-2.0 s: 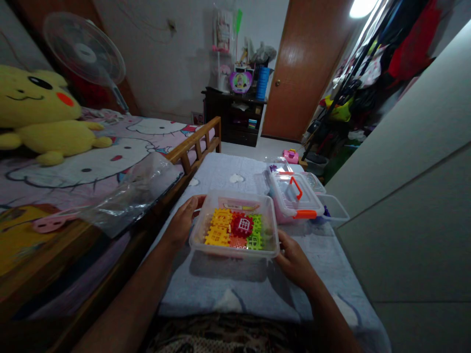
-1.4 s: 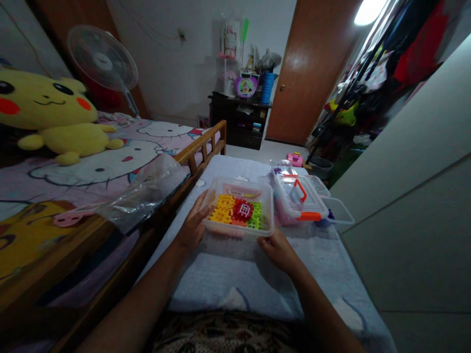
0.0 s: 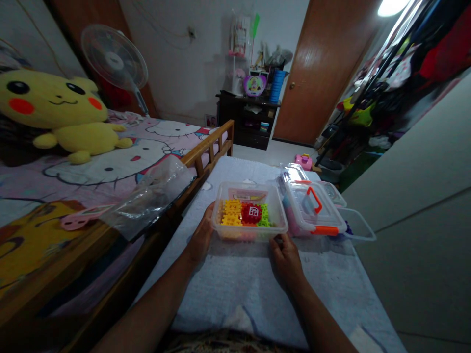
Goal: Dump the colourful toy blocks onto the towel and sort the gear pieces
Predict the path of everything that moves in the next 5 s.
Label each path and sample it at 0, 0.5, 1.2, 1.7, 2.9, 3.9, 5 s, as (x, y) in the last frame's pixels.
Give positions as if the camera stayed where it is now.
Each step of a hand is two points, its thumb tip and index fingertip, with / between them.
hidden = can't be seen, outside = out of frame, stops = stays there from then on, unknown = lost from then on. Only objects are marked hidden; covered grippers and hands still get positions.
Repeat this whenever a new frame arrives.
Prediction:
large open clear plastic bin: (249, 212) (254, 212) (252, 214) (254, 219) (255, 204) stops
yellow, orange and green gear blocks: (245, 214) (248, 216) (247, 218) (250, 224) (256, 212) (248, 195) (252, 219)
left hand: (209, 216)/(221, 200) (209, 212)/(218, 201) (221, 192)/(223, 193) (228, 210)/(228, 208) (229, 194)/(227, 192) (233, 225)/(233, 221) (238, 237)/(234, 241)
right hand: (272, 239)/(269, 236) (275, 236)/(275, 227) (275, 245)/(282, 224) (279, 248)/(271, 218) (280, 215)/(284, 204) (271, 206)/(281, 189) (257, 226)/(275, 206)

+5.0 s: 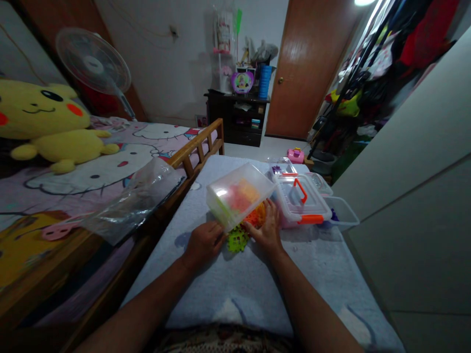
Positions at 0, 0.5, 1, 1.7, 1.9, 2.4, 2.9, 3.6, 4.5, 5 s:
large open clear plastic bin: (240, 196) (240, 195) (228, 180) (212, 161) (212, 157) (219, 153) stops
clear box with orange latches: (298, 207) (298, 207) (298, 207) (298, 207) (298, 207) (298, 207) (298, 207) (298, 207) (300, 205) (277, 197)
clear lid with orange handle: (301, 195) (301, 195) (301, 195) (301, 195) (301, 195) (301, 195) (301, 195) (301, 195) (303, 198) (277, 193)
yellow, orange and green gear blocks: (241, 214) (244, 217) (246, 233) stops
blue and red gear blocks: hidden hidden hidden hidden hidden hidden hidden hidden (296, 204) (272, 195)
right hand: (245, 221)/(263, 200) (240, 223)/(245, 201) (236, 222)/(239, 209) (253, 227)/(250, 228) (252, 227)/(250, 229) (252, 226)/(248, 225) (253, 226)/(248, 225) (296, 209)/(293, 207) (310, 223)/(313, 212) (303, 204)/(322, 190)

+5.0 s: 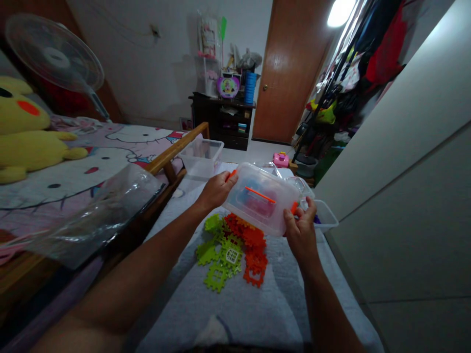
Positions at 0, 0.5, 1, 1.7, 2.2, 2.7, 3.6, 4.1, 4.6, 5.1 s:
clear box with orange latches: (262, 203) (243, 204) (241, 207) (232, 197) (222, 190) (229, 203) (237, 196) (233, 186) (238, 184) (228, 181)
clear lid with orange handle: (262, 199) (241, 201) (240, 205) (281, 235) (286, 273) (275, 285) stops
blue and red gear blocks: (257, 201) (241, 202) (242, 206) (229, 198) (216, 187) (224, 199) (233, 231) (226, 251) stops
left hand: (239, 178)/(234, 186) (207, 187)/(213, 188) (214, 197)/(216, 197) (207, 194)/(208, 192) (190, 191)/(192, 192) (202, 212)/(204, 209) (205, 214)/(206, 213) (198, 207)/(196, 207) (208, 214)/(204, 202) (203, 197)/(191, 190)
right hand: (287, 209)/(304, 195) (281, 198)/(270, 200) (277, 202)/(279, 191) (306, 231)/(297, 226) (307, 266)/(295, 265) (242, 225)/(247, 203) (243, 225)/(247, 212) (258, 213)/(261, 210) (262, 191)/(259, 191) (271, 220)/(269, 203)

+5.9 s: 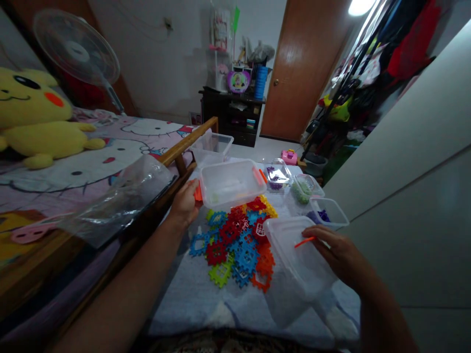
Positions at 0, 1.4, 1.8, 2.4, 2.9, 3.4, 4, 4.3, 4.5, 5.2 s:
clear box with orange latches: (232, 183) (237, 189) (237, 189) (235, 189) (234, 188) (242, 164) (243, 159) (242, 155) stops
clear lid with orange handle: (302, 253) (237, 182) (237, 181) (235, 181) (234, 180) (242, 156) (244, 152) (242, 149) stops
left hand: (200, 180)/(202, 180) (215, 183)/(215, 182) (216, 183)/(211, 185) (214, 184)/(208, 184) (215, 184)/(209, 183) (227, 169)/(225, 172) (242, 162)/(240, 165) (242, 158)/(240, 162) (241, 156)/(240, 160) (229, 167)/(226, 165)
right hand: (311, 239)/(302, 240) (268, 179)/(268, 175) (265, 181)/(265, 171) (266, 182)/(260, 172) (265, 181)/(257, 172) (274, 168)/(277, 162) (279, 188)/(282, 187) (277, 186)/(281, 185) (276, 186)/(280, 185) (277, 181)/(280, 182)

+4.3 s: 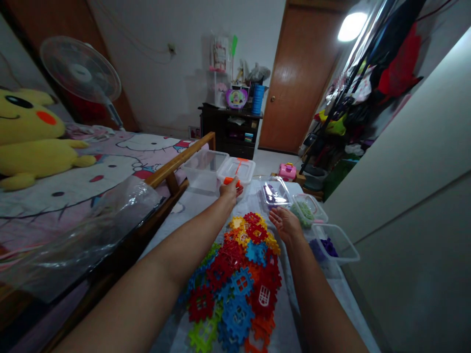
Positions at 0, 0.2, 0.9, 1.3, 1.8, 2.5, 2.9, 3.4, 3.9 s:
clear clamshell container: (276, 193) (276, 193) (275, 192) (276, 193) (275, 195) (243, 229) (234, 230) (233, 232) (236, 228)
purple gear blocks: (274, 198) (274, 198) (273, 197) (273, 197) (273, 199) (238, 240) (228, 240) (223, 239) (225, 238)
left hand: (237, 177)/(235, 182) (236, 175)/(235, 180) (223, 188)/(219, 186) (212, 188)/(204, 175) (225, 199)/(221, 188) (213, 210)/(217, 211) (205, 220)/(207, 215) (206, 238)/(201, 218) (218, 262)/(204, 221)
right hand: (275, 209)/(279, 208) (274, 209)/(278, 208) (276, 202)/(278, 204) (274, 206)/(277, 206) (276, 208)/(279, 207) (271, 243)/(273, 244) (261, 238)/(263, 236) (284, 236)/(286, 239) (292, 237)/(295, 236)

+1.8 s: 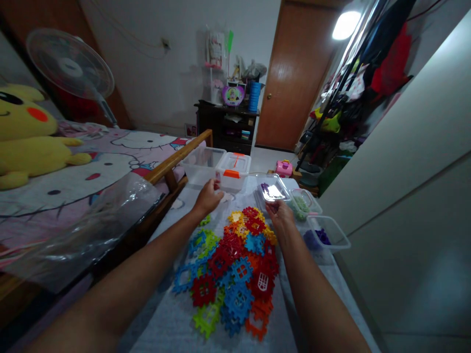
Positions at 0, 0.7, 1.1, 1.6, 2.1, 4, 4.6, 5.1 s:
clear clamshell container: (272, 189) (242, 220) (234, 221) (233, 223) (236, 219) (250, 236) (245, 224) (264, 199)
purple gear blocks: (270, 192) (239, 226) (229, 228) (225, 226) (226, 226) (240, 238) stops
left hand: (224, 194)/(220, 183) (213, 204)/(217, 204) (206, 213)/(208, 208) (207, 229)/(202, 211) (220, 251)/(205, 214) (236, 250)/(218, 216) (222, 214)/(221, 201) (226, 203)/(223, 194)
right hand: (273, 202)/(276, 201) (269, 232)/(271, 233) (259, 229)/(261, 227) (280, 227)/(283, 229) (288, 227)/(292, 227) (279, 229)/(276, 233) (274, 232)/(277, 233) (280, 208)/(284, 212)

